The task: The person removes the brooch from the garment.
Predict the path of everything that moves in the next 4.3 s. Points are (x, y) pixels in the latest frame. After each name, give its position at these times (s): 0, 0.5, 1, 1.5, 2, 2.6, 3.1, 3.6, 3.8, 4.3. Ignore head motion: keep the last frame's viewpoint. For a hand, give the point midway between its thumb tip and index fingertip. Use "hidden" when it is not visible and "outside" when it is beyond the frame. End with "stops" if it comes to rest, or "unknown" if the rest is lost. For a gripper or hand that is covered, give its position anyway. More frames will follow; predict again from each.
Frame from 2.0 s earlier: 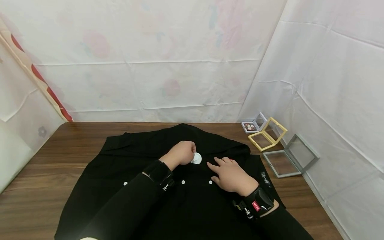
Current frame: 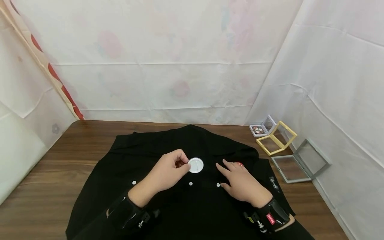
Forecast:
round purple and yellow brooch with a white back: (195, 165) (197, 166) (197, 165) (198, 165) (200, 165) (198, 164) (199, 166) (201, 171) (203, 174) (224, 182)
left hand: (184, 167) (185, 167) (185, 167) (186, 167) (188, 169) (185, 166) (187, 168) (190, 172) stops
right hand: (213, 175) (192, 173) (193, 169) (193, 170) (194, 167) (192, 166) (196, 165) (195, 170) (195, 172) (213, 179)

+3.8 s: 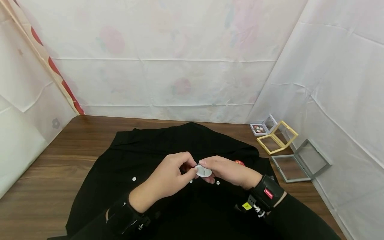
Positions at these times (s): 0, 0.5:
round purple and yellow brooch with a white back: (203, 171) (224, 180)
right hand: (195, 170) (213, 177)

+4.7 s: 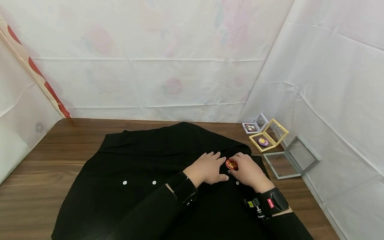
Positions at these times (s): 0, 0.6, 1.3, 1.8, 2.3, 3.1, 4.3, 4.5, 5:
right hand: (225, 166) (228, 164) (230, 156) (228, 155) (228, 157) (225, 161) (224, 172) (224, 172) unknown

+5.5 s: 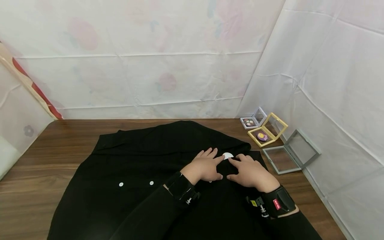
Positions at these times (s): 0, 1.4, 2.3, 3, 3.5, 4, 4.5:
round red and yellow brooch with a white back: (227, 157) (228, 155) (230, 156) (227, 155) (221, 156) (217, 156) (209, 155)
left hand: (220, 167) (220, 152) (221, 156) (219, 153) (212, 154) (210, 152) (202, 151)

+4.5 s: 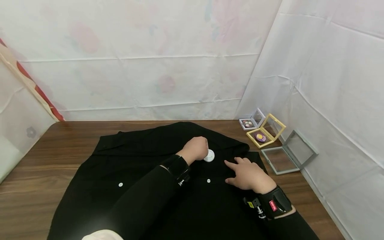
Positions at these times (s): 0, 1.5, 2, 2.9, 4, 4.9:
round red and yellow brooch with a white back: (208, 155) (189, 155) (193, 157) (202, 165) stops
left hand: (201, 152) (179, 156) (182, 158) (190, 166) (192, 169) (192, 169)
right hand: (221, 172) (221, 173) (215, 163) (200, 169) (201, 168) (203, 166)

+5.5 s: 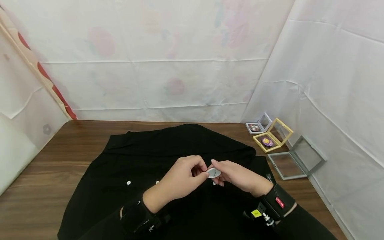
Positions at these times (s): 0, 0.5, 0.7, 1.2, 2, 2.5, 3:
round red and yellow brooch with a white back: (213, 173) (216, 175) (219, 175) (230, 180) (274, 166) (283, 165) hidden
left hand: (202, 175) (204, 177) (202, 176) (192, 172) (188, 178) (188, 178) unknown
right hand: (208, 172) (207, 174) (210, 174) (219, 183) (268, 166) (281, 169) unknown

